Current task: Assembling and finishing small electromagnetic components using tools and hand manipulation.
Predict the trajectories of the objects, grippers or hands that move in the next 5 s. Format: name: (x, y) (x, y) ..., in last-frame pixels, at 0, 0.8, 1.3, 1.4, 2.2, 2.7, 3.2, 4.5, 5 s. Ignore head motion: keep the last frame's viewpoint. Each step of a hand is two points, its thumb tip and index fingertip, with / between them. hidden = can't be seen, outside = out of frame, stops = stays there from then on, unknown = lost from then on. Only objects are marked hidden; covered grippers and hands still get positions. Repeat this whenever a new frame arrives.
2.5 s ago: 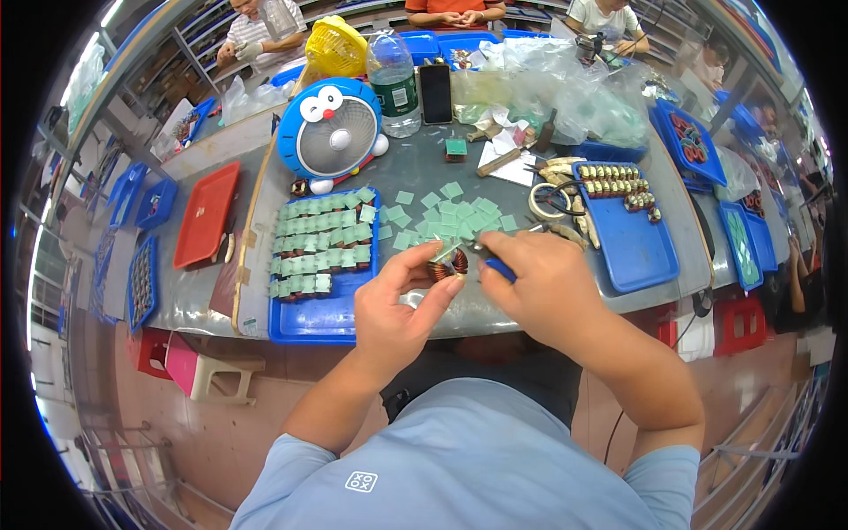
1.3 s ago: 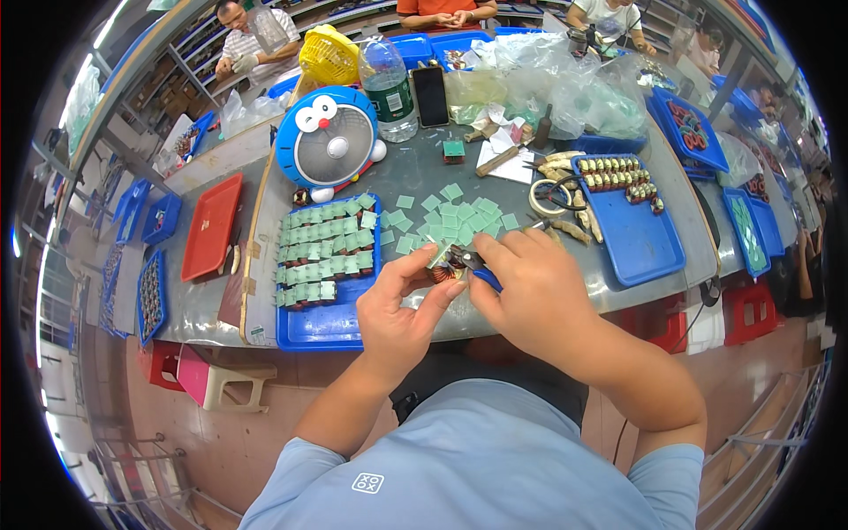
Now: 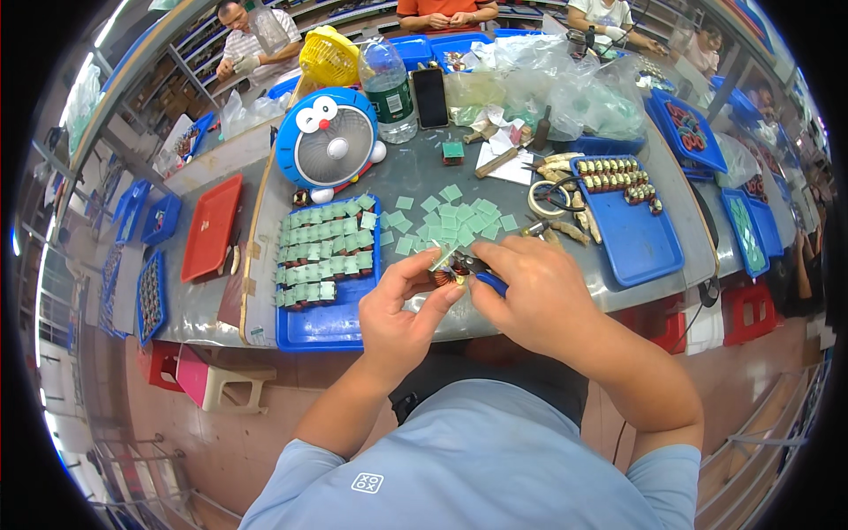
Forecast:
copper coil inductor with green base plate: (449, 268) (449, 269) (446, 266) (448, 267) (466, 276) (459, 276) (461, 276) (473, 275) (462, 265)
blue-handled cutting pliers: (486, 276) (480, 270) (480, 271) (482, 272) (504, 295) (499, 299) (497, 299) (504, 285) (499, 289)
left hand: (455, 291)/(432, 253) (457, 290)/(434, 250) (459, 278)/(440, 244) (456, 277)/(439, 244) (444, 275)/(451, 240) (436, 271)/(457, 240) (433, 274)/(448, 241) (443, 294)/(435, 255) (457, 304)/(459, 233)
right hand: (481, 283)/(490, 265) (486, 278)/(491, 240) (485, 279)/(494, 259) (479, 282)/(487, 268) (458, 306)/(474, 247) (452, 304)/(477, 246) (455, 304)/(471, 253) (471, 302)/(472, 270) (469, 294)/(463, 266)

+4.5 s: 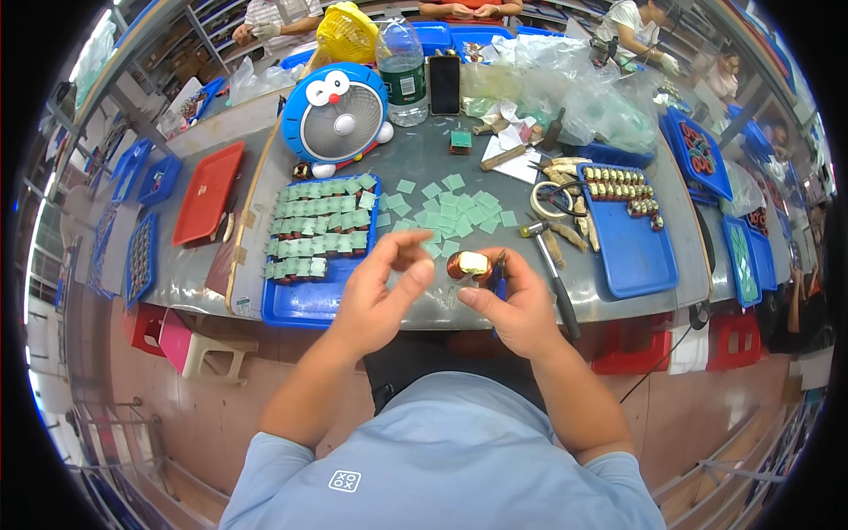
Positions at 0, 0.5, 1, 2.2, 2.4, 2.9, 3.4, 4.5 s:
copper coil inductor with green base plate: (469, 266) (460, 255) (458, 252) (468, 249) (471, 233) (460, 235) (437, 257) (443, 292)
blue-handled cutting pliers: (500, 281) (495, 284) (493, 289) (508, 286) (510, 273) (487, 270) (468, 293) (477, 301)
left hand: (438, 282)/(433, 242) (450, 294)/(461, 222) (446, 280)/(453, 216) (475, 271)/(477, 222) (471, 259)/(467, 192) (412, 249)/(418, 203) (401, 268)/(406, 237) (450, 312)/(432, 275)
right hand: (464, 294)/(469, 261) (464, 285)/(461, 256) (465, 290)/(460, 257) (472, 288)/(491, 235) (474, 275)/(495, 222) (463, 267)/(474, 226) (442, 281)/(455, 247) (451, 304)/(462, 257)

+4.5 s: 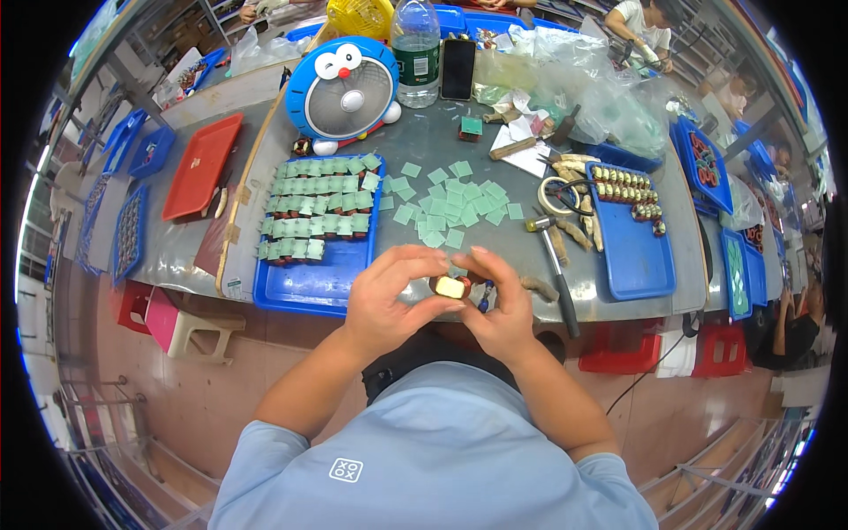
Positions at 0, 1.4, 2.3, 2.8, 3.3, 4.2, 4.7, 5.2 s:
copper coil inductor with green base plate: (450, 286) (438, 277) (451, 285) (458, 287) (410, 284) (380, 283) (398, 279) (424, 289)
blue-handled cutting pliers: (485, 297) (474, 302) (487, 309) (490, 306) (475, 298) (499, 282) (511, 245) (511, 245)
left hand: (457, 308)/(442, 269) (444, 298)/(447, 246) (441, 287)/(441, 268) (438, 292)/(446, 265) (407, 287)/(396, 270) (357, 280)/(371, 251) (397, 295)/(387, 252) (413, 305)/(407, 269)
right hand: (456, 298)/(474, 250) (439, 315)/(462, 246) (463, 302)/(475, 271) (471, 300)/(476, 274) (454, 301)/(460, 271) (478, 280)/(483, 258) (464, 276)/(468, 250) (436, 307)/(427, 292)

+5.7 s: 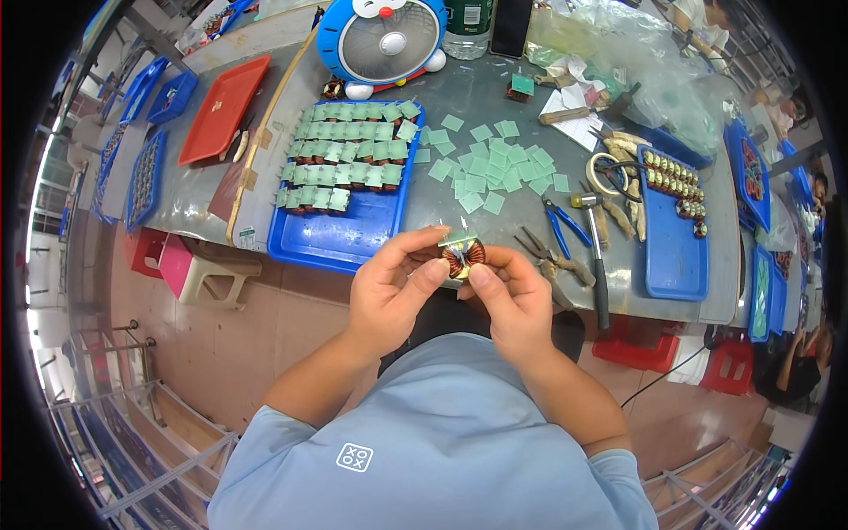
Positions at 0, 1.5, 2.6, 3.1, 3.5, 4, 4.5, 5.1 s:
copper coil inductor with green base plate: (462, 257) (452, 258) (451, 260) (433, 266) (433, 277) (446, 268) (472, 278) (474, 279)
left hand: (439, 269)/(443, 232) (428, 270)/(431, 235) (432, 278)/(431, 245) (426, 283)/(438, 230) (407, 290)/(447, 232) (432, 276)/(453, 229) (454, 279)/(460, 259) (456, 274)/(469, 258)
right hand: (477, 273)/(468, 253) (472, 271)/(457, 258) (468, 281)/(455, 257) (444, 291)/(458, 268) (437, 299)/(453, 291) (448, 295)/(464, 271) (489, 289)/(474, 292) (489, 293)/(473, 296)

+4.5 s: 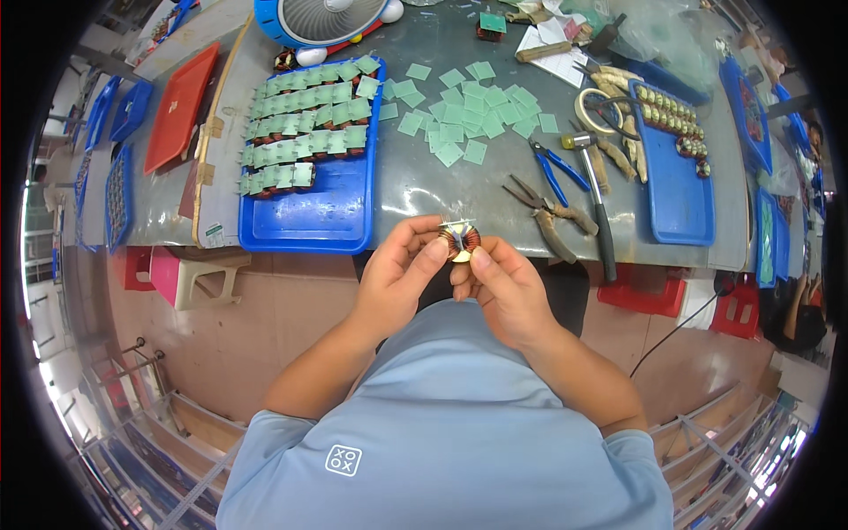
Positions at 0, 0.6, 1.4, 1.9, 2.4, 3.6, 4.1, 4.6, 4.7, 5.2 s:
copper coil inductor with green base plate: (458, 241) (461, 242) (440, 257) (442, 256) (441, 255) (449, 252) (457, 240) (452, 253) stops
left hand: (438, 246)/(443, 221) (440, 240)/(453, 219) (409, 247)/(456, 216) unknown
right hand: (480, 252)/(463, 257) (480, 256)/(463, 261) (441, 283)/(462, 274) (445, 280)/(463, 272) (443, 280)/(464, 270) (453, 268)/(462, 243) (455, 263)/(470, 241) (467, 264)/(457, 255) stops

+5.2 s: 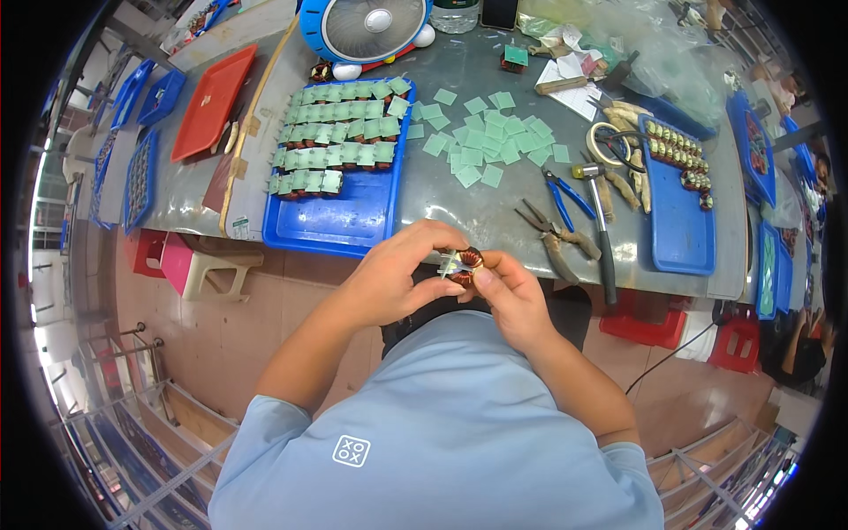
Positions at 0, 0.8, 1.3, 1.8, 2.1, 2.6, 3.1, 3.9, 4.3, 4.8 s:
copper coil inductor with green base plate: (461, 266) (463, 276) (466, 282) (472, 296) (471, 294) (466, 292) (467, 291) (472, 289) (468, 288) (351, 192)
left hand: (459, 294)/(463, 248) (460, 298)/(467, 258) (465, 301)/(471, 265) (468, 316)/(481, 282) (463, 312)/(479, 282) (466, 311)/(474, 277) (467, 315)/(475, 274) (464, 302)/(477, 276) (464, 302)/(474, 275) (356, 210)/(355, 177)
right hand: (481, 271)/(464, 267) (483, 280)/(467, 274) (487, 286)/(470, 269) (486, 301)/(482, 289) (481, 300)/(478, 288) (487, 285)/(473, 283) (486, 283)/(475, 286) (500, 277)/(468, 273) (496, 274)/(466, 272) (471, 278)/(455, 272)

